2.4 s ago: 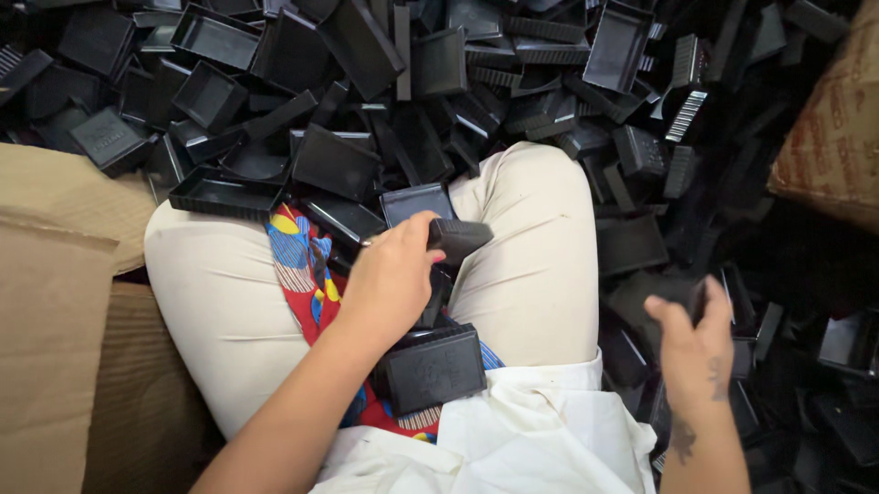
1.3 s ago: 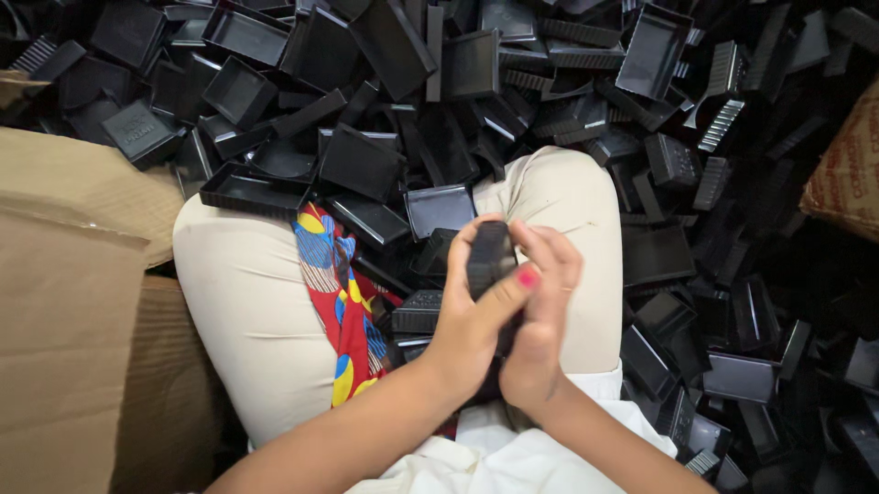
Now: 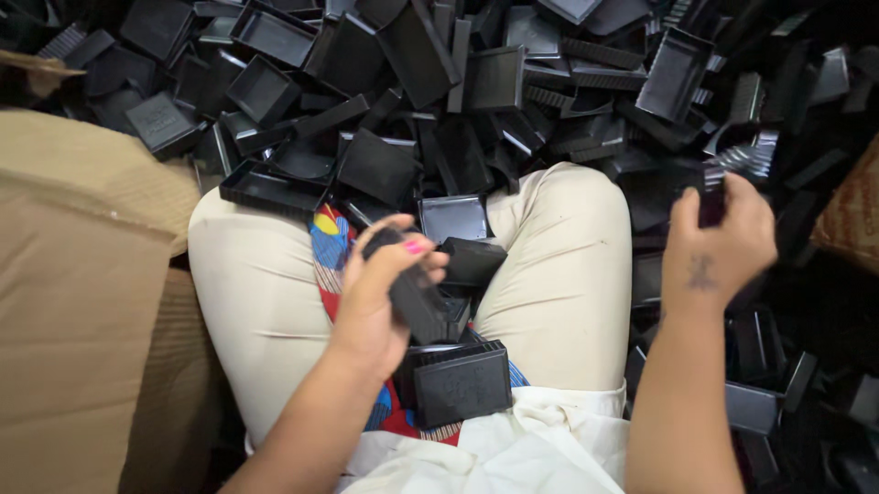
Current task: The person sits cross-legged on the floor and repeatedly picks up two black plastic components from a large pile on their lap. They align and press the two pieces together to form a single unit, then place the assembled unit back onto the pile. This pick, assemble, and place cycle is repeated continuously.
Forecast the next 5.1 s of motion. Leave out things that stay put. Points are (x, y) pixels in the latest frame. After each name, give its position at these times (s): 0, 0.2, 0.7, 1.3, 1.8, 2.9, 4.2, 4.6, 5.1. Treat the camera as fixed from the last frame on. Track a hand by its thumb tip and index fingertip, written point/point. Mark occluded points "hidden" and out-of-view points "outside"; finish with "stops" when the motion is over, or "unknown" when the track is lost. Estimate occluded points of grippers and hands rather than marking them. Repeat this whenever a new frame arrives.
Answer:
black plastic case half: (408, 291) (467, 304) (397, 295) (454, 291) (470, 284) hidden hidden hidden hidden
black ribbed plastic case half: (707, 195) (505, 290) (407, 253) (474, 249) (508, 251) (527, 380) hidden hidden hidden
black notched plastic cover: hidden hidden hidden hidden hidden (398, 219) (419, 254) (446, 300) (466, 355)
black ribbed plastic tray: hidden hidden hidden hidden hidden hidden (445, 265) (480, 303) (493, 355)
left hand: (409, 247)/(404, 221) (463, 259)/(474, 245) (403, 254)/(401, 230) (478, 281)/(454, 221) (502, 307)/(463, 225) (400, 244)/(383, 221) (385, 302)/(413, 182) (429, 390)/(441, 215) (486, 484)/(481, 257)
right hand: (676, 201)/(707, 188) (533, 290)/(555, 281) (458, 225)/(438, 178) (514, 267)/(499, 208) (550, 288)/(531, 214) (497, 221)/(512, 216) (454, 342)/(466, 275) (470, 361)/(501, 293) (490, 386)/(511, 314)

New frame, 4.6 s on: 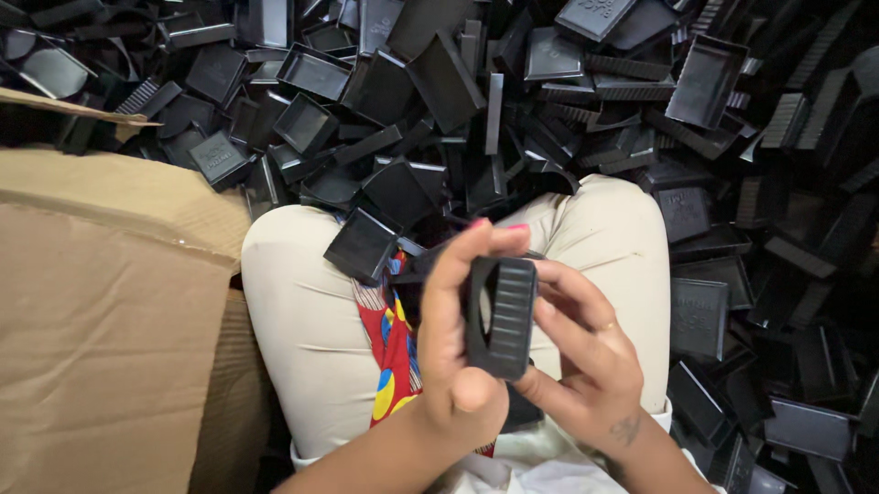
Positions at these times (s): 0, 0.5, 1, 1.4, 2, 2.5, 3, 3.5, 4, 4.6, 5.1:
black plastic tray: (361, 246) (361, 246) (361, 246) (361, 246) (361, 246) (361, 246) (361, 246) (361, 246) (371, 239) (441, 289) (481, 307)
black notched plastic cover: (479, 313) (501, 368) (636, 315) (557, 396) hidden hidden hidden hidden hidden hidden hidden
black ribbed plastic tray: (512, 316) (528, 368) (649, 313) (559, 396) hidden hidden hidden hidden hidden hidden hidden
black embossed plastic case half: hidden hidden hidden (435, 301) (428, 284) (486, 270) (488, 276) (497, 325) (395, 273) stops
black plastic case half: hidden hidden hidden hidden (501, 190) (508, 256) (508, 276) (502, 325) hidden hidden hidden
black notched plastic cover: hidden hidden hidden hidden hidden hidden hidden hidden (502, 203) (594, 327) (591, 288)
left hand: (465, 401)/(472, 231) outside/(512, 270) (480, 323)/(460, 234) (438, 311)/(423, 285) (378, 243)/(431, 235) (475, 265)/(479, 238) (470, 308)/(475, 221) (527, 368)/(509, 283) (394, 271)/(341, 212) (432, 283)/(427, 210) (458, 270)/(486, 230)
right hand: (506, 374)/(534, 305) (527, 400)/(545, 327) (589, 337)/(639, 271) (549, 337)/(565, 346) (519, 147)/(533, 140) (494, 329)/(520, 278) (504, 353)/(526, 263) (612, 268)/(609, 223) (519, 210)/(526, 178) (595, 356)/(603, 270) (555, 335)/(584, 269)

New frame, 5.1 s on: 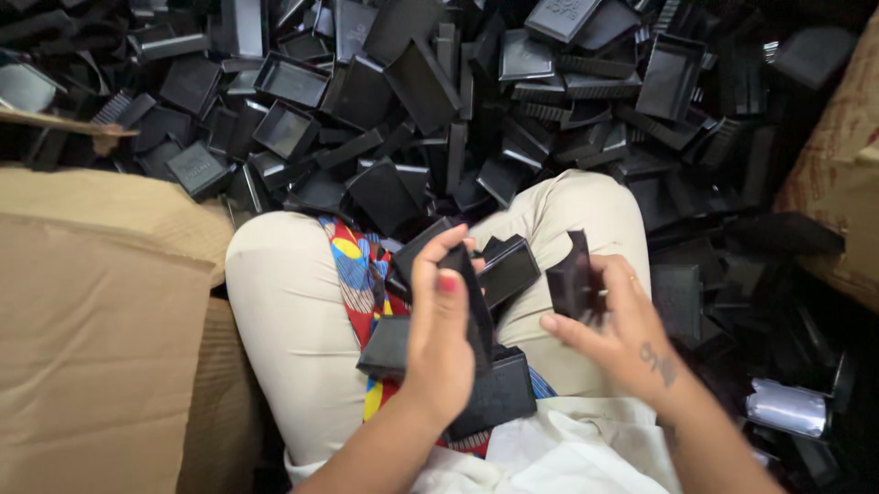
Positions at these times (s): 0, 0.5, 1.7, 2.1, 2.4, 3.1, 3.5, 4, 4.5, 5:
black plastic tray: (467, 302) (504, 310) hidden hidden hidden hidden hidden hidden hidden hidden
black notched plastic cover: (574, 281) (519, 310) hidden hidden hidden hidden hidden hidden hidden hidden
black ribbed plastic tray: hidden hidden (450, 254) (423, 221) (451, 254) (488, 290) (484, 283) hidden hidden hidden
black plastic cover: hidden hidden (560, 120) (492, 243) (469, 261) (506, 290) (504, 286) hidden hidden hidden
black ribbed plastic tray: hidden hidden hidden hidden hidden hidden hidden hidden (432, 271) (412, 267)
left hand: (443, 269)/(469, 229) (524, 337)/(510, 263) (485, 262)/(464, 231) (458, 235)/(443, 202) (437, 226)/(452, 215) (473, 248)/(513, 257) (480, 320)/(482, 254) (491, 330)/(469, 278) (450, 258)/(436, 219) (424, 257)/(397, 217)
right hand: (542, 329)/(567, 263) (509, 375)/(513, 283) (557, 142)/(577, 122) (503, 259)/(501, 243) (462, 354)/(477, 244) (509, 346)/(517, 227) (505, 336)/(520, 228) (597, 161)/(635, 103) (492, 317)/(490, 271) (514, 210)/(480, 152)

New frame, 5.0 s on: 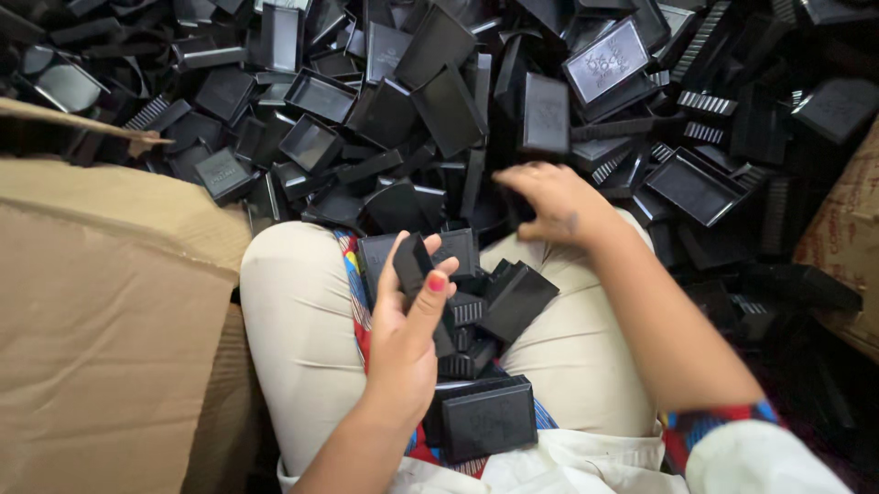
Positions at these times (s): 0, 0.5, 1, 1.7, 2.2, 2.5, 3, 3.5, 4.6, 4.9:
black ribbed plastic tray: (422, 285) (485, 280) (446, 299) (518, 353) (518, 353) (518, 353) hidden hidden hidden hidden
black notched plastic cover: (511, 206) (506, 274) (460, 300) hidden hidden hidden hidden hidden hidden hidden
black ribbed plastic tray: hidden hidden hidden (547, 126) (624, 315) (609, 301) (588, 319) (573, 326) (541, 419) (558, 397)
black notched plastic cover: hidden hidden hidden hidden hidden (466, 210) (553, 337) (542, 324) (534, 414) (535, 395)
left hand: (434, 277)/(410, 234) (517, 316)/(458, 231) (482, 325)/(456, 253) (534, 357)/(502, 284) (465, 187)/(454, 176) (463, 235)/(453, 198) (546, 338)/(549, 269) (551, 395)/(543, 274) (575, 490)/(568, 341) (557, 448)/(534, 288)
right hand: (526, 234)/(496, 175) (508, 320)/(492, 232) (480, 373)/(474, 300) (568, 141)/(575, 105) (638, 349)/(645, 297) (597, 327)/(644, 305) (568, 384)/(598, 279) (565, 392)/(586, 297) (579, 368)/(546, 372) (686, 394)/(564, 360)

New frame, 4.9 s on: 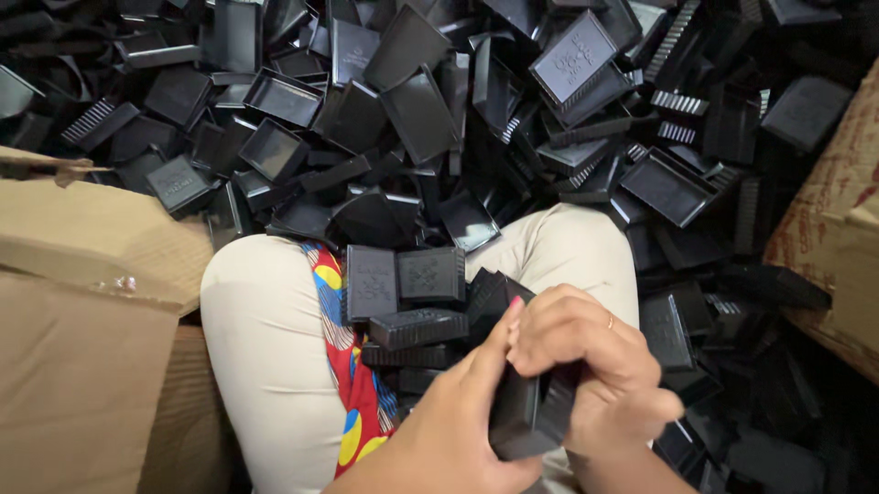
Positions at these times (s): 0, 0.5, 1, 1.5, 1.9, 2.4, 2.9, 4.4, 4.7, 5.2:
black ribbed plastic tray: (538, 405) (471, 331) (463, 334) hidden hidden hidden hidden hidden hidden hidden
black notched plastic cover: (515, 409) (466, 331) hidden hidden hidden hidden hidden hidden hidden hidden
black notched plastic cover: hidden (480, 227) (608, 281) (604, 268) (577, 335) (574, 336) (561, 337) hidden hidden hidden
black ribbed plastic tray: hidden hidden hidden (590, 153) (550, 303) (532, 343) (516, 334) (414, 361) stops
black ribbed plastic tray: hidden hidden hidden hidden hidden hidden hidden (535, 233) (474, 328) (441, 337)
left hand: (539, 456)/(512, 295) (499, 392)/(453, 279) (455, 189)/(426, 149) (591, 196)/(573, 179) (550, 381)/(551, 257) (551, 418)/(544, 281) (564, 430)/(492, 269) (494, 364)/(461, 252) (489, 369)/(497, 273) (425, 306)/(463, 280)
right hand: (664, 415)/(543, 373) (480, 223)/(502, 211) (602, 324)/(624, 268) (588, 294)/(621, 298) (553, 381)/(593, 290) (538, 398)/(558, 301) (536, 401)/(561, 304) (559, 223)/(560, 195) (494, 241)/(488, 233) (490, 228)/(465, 212)

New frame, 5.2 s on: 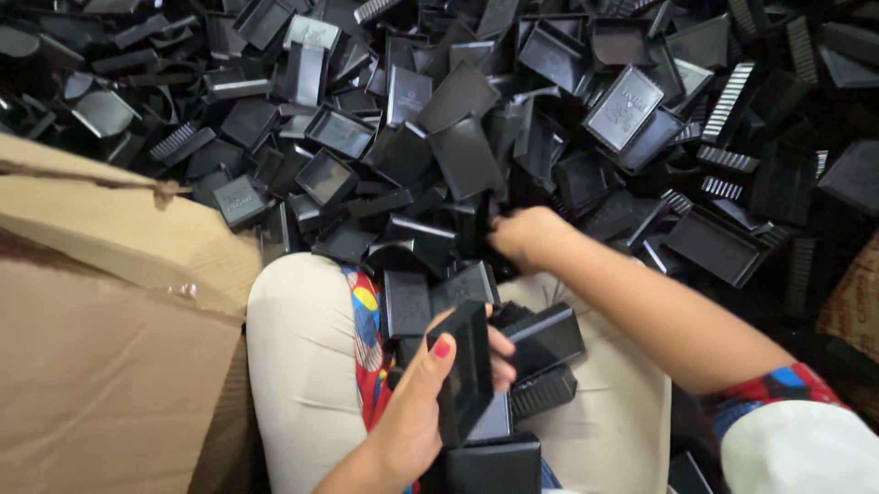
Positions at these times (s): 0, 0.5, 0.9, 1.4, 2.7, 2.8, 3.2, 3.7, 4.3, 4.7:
black ribbed plastic tray: (464, 370) (512, 341) (541, 391) (523, 391) (574, 473) (574, 473) (574, 473) hidden hidden hidden
black notched plastic cover: (483, 226) (553, 330) (564, 389) (539, 392) hidden hidden hidden hidden hidden hidden
black plastic case half: hidden hidden hidden hidden (477, 365) (480, 356) (501, 387) (514, 360) (517, 363) hidden
black plastic case half: hidden hidden hidden hidden hidden hidden (699, 368) (534, 363) (542, 368) hidden
left hand: (452, 339)/(490, 315) (532, 403)/(504, 281) (573, 475)/(535, 326) outside/(527, 307) (466, 334)/(477, 287) (482, 332)/(487, 285) (507, 356)/(518, 302) (485, 345)/(511, 311) (506, 401)/(511, 302) (576, 463)/(611, 398)
right hand: (520, 262)/(496, 245) (537, 415)/(539, 283) (540, 458)/(542, 343) (524, 462)/(540, 357) (711, 301)/(723, 280) (699, 329)/(714, 306) (689, 343)/(717, 321) (514, 393)/(548, 318) (531, 421)/(565, 336) (572, 447)/(571, 421)

